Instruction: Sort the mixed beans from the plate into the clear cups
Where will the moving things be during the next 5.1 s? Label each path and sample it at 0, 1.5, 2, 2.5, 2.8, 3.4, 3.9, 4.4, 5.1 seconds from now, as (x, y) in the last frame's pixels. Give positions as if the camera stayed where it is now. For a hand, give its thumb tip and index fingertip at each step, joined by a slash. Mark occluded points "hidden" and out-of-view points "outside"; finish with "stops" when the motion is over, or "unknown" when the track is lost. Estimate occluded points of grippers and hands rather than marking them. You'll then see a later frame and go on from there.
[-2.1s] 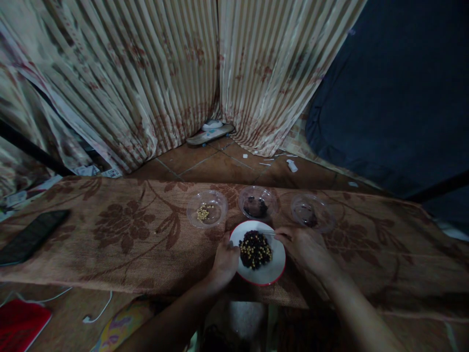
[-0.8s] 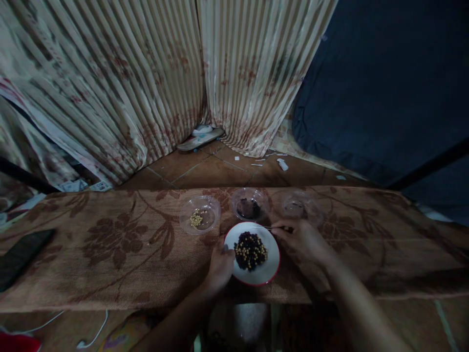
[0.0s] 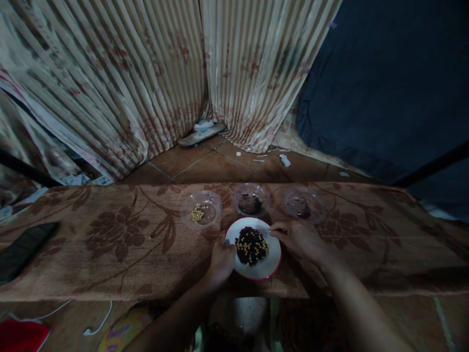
metal tweezers: (270, 230) (270, 230) (273, 221) (274, 210) (270, 221) (267, 229) stops
right hand: (272, 232)/(268, 233) (271, 232)/(268, 235) (276, 222)/(272, 224) (276, 211)/(273, 211) (271, 222)/(268, 223) (266, 231)/(264, 235) stops

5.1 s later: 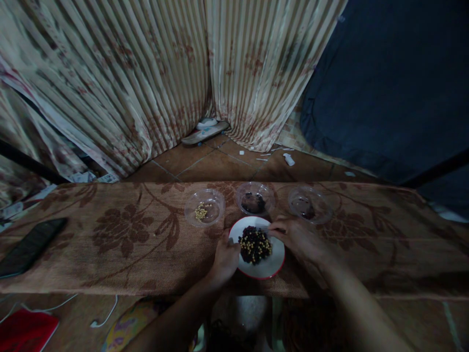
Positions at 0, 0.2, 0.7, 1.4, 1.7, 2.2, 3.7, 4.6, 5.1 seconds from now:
metal tweezers: (269, 229) (269, 229) (269, 228) (269, 229) (269, 229) (274, 209) (277, 229) (267, 217) (254, 208)
right hand: (269, 232)/(267, 235) (270, 233)/(266, 235) (269, 232)/(267, 235) (269, 232)/(266, 235) (270, 232)/(266, 235) (276, 211)/(273, 211) (280, 231)/(276, 234) (264, 218)/(260, 218) (254, 211)/(251, 210)

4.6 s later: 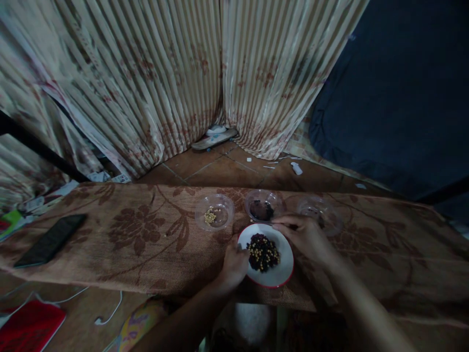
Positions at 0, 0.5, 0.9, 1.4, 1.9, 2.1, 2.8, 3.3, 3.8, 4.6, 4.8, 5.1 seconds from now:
metal tweezers: (277, 224) (264, 215) (288, 240) (287, 242) (289, 240) (283, 233) (262, 211) (287, 239) (284, 237) (287, 236) (278, 225) (242, 209)
right hand: (274, 226)/(269, 225) (264, 218)/(261, 217) (290, 242)/(286, 244) (290, 243)/(287, 246) (290, 242)/(286, 244) (286, 234)/(280, 235) (263, 216)/(259, 214) (291, 240)/(286, 241) (289, 241)/(285, 243) (289, 238)/(284, 240) (276, 226)/(271, 226) (245, 211)/(243, 211)

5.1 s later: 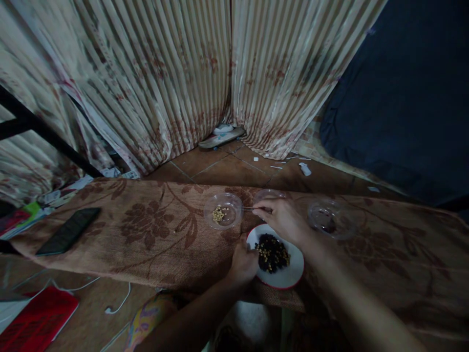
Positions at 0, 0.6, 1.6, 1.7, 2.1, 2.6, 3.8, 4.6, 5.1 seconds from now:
metal tweezers: (253, 208) (288, 234) (280, 243) (280, 242) (279, 242) (279, 242) (285, 244) (277, 247) (283, 239)
right hand: (256, 210)/(253, 210) (289, 238)/(285, 240) (283, 244)/(279, 248) (283, 244)/(279, 248) (280, 244)/(278, 250) (281, 244)/(278, 249) (288, 247)/(283, 251) (279, 248)/(277, 253) (285, 240)/(280, 243)

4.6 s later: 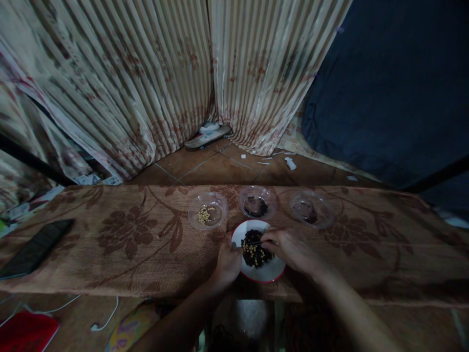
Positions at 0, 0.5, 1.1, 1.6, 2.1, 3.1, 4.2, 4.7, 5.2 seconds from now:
metal tweezers: (261, 242) (266, 234) (247, 204) (276, 233) (272, 233) (283, 230) (276, 232) stops
right hand: (263, 244)/(262, 248) (266, 235)/(263, 239) (250, 209)/(246, 209) (276, 234)/(273, 236) (274, 233)/(272, 237) (287, 230)/(282, 233) (277, 234)/(275, 237) stops

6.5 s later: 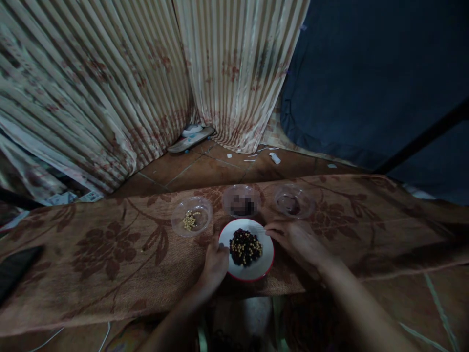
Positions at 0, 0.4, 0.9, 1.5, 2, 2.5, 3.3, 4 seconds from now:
metal tweezers: (266, 230) (263, 231) (264, 231) (263, 231) (267, 229) (321, 205) (264, 232) (263, 232)
right hand: (269, 231)/(265, 234) (264, 232)/(263, 236) (266, 231)/(264, 234) (264, 231)/(264, 234) (268, 230)/(265, 232) (319, 203)/(317, 203) (267, 233)/(264, 235) (264, 233)/(264, 237)

